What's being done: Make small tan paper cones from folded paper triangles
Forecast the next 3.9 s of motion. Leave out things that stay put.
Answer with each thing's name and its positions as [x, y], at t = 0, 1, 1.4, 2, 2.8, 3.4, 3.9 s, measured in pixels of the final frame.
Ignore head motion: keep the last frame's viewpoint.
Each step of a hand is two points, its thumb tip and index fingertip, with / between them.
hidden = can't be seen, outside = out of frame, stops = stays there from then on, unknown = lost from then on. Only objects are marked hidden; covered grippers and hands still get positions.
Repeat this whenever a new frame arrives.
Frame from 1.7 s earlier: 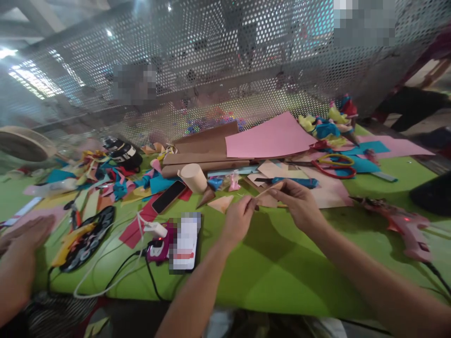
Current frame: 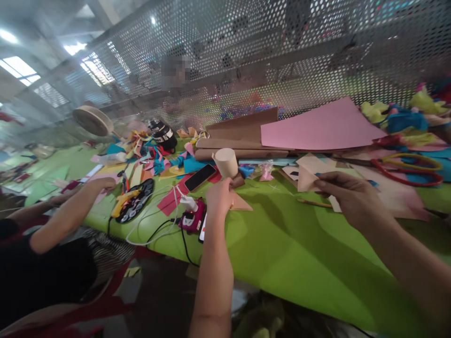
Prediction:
folded tan paper triangle: [307, 179] [304, 178] [289, 208] [301, 181] [304, 176] [302, 176] [312, 180]
folded tan paper triangle: [240, 202] [258, 189] [271, 183] [294, 174] [296, 172] [297, 173] [307, 182]
left hand: [231, 191]/[235, 187] [259, 194]/[263, 193] unknown
right hand: [314, 183]/[318, 181] [313, 181]/[312, 183] [300, 203]/[298, 203] [309, 182]/[308, 185] [313, 177]/[310, 180] [311, 179]/[309, 182] [313, 181]/[314, 182]

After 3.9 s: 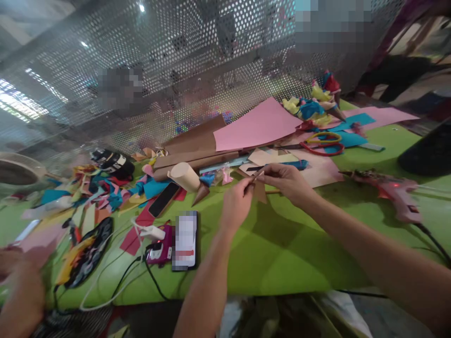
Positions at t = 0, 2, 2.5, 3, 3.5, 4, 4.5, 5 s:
folded tan paper triangle: [258, 177] [260, 177] [253, 170] [255, 165] [249, 185] [248, 182] [250, 181] [255, 187]
folded tan paper triangle: [255, 179] [256, 180] [250, 172] [253, 168] [243, 179] [244, 180] [246, 181] [253, 187]
left hand: [252, 186]/[258, 182] [263, 186]/[264, 192] [250, 176]/[249, 191] [254, 179]/[255, 193] [250, 178]/[246, 179] [244, 178]/[239, 174] [246, 175]/[242, 181] [254, 179]/[256, 183]
right hand: [255, 179]/[259, 179] [256, 179]/[262, 182] [256, 173]/[265, 182] [257, 170]/[265, 179] [252, 181]/[259, 189] [254, 188]/[260, 191] [255, 176]/[258, 182] [256, 181]/[258, 183]

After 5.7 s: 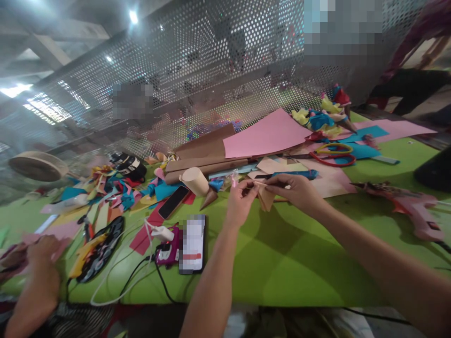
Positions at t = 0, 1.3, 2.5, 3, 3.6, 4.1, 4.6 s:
folded tan paper triangle: [266, 196] [270, 203] [285, 225] stops
folded tan paper triangle: [261, 192] [256, 205] [252, 201] [252, 199] [277, 191] [269, 191] [269, 191]
left hand: [262, 185]/[261, 185] [262, 186]/[264, 185] [242, 180]/[244, 190] [246, 178]/[248, 187] [280, 192]/[273, 193] [275, 193]/[274, 193] [274, 189]/[267, 191]

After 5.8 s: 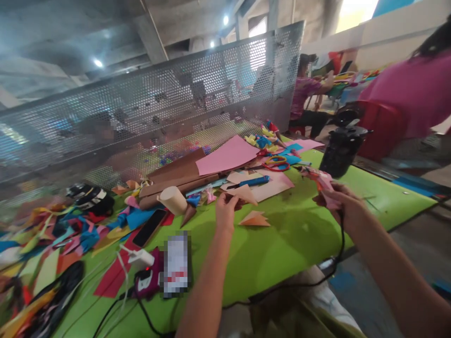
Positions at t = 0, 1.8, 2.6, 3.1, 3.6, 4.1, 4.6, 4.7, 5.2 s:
folded tan paper triangle: [244, 193] [238, 206] [238, 207] [238, 205] [238, 204] stops
left hand: [240, 194]/[235, 197] [236, 207]/[234, 212] [235, 210]/[235, 213] [235, 208]/[234, 212] [234, 207]/[233, 211] [233, 207]/[233, 210] [232, 205]/[232, 211] stops

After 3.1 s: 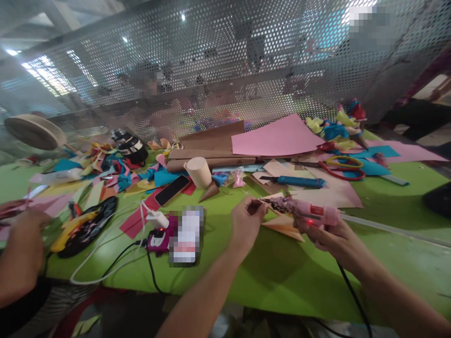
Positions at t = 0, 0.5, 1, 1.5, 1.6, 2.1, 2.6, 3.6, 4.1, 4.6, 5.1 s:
pink hot glue gun: [313, 213] [315, 211] [316, 210] [317, 208] [316, 209] [320, 208] [323, 205] [326, 202] [327, 201] [322, 204] [327, 201]
left hand: [268, 204]/[265, 209] [267, 203]/[264, 206] [266, 202]/[263, 206] [266, 200]/[262, 206] [267, 200]/[262, 206] [266, 199]/[262, 204] [262, 200]/[260, 201] stops
right hand: [295, 223]/[291, 222] [297, 220]/[291, 219] [297, 220]/[293, 220] [299, 217]/[294, 220] [298, 218]/[294, 221] [302, 215]/[297, 218] [303, 212]/[304, 220] [307, 209]/[310, 222] [308, 208]/[312, 223] [303, 212]/[306, 223] [307, 208]/[311, 223]

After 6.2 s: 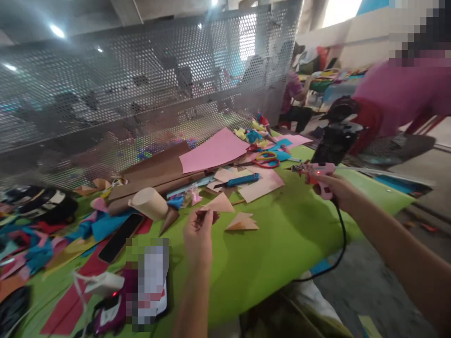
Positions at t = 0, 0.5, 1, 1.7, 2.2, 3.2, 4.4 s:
folded tan paper triangle: [242, 223] [242, 223] [242, 223] [250, 239] [231, 211] [224, 210] [224, 211]
folded tan paper triangle: [220, 204] [214, 208] [211, 208] [212, 208] [217, 210] stops
pink hot glue gun: [318, 173] [318, 180] [318, 190] stops
left hand: [214, 210]/[210, 213] [206, 212]/[203, 215] [205, 212]/[202, 213] [206, 211]/[203, 211] [213, 212]/[210, 218] [219, 214]/[217, 214] [220, 215]/[219, 214]

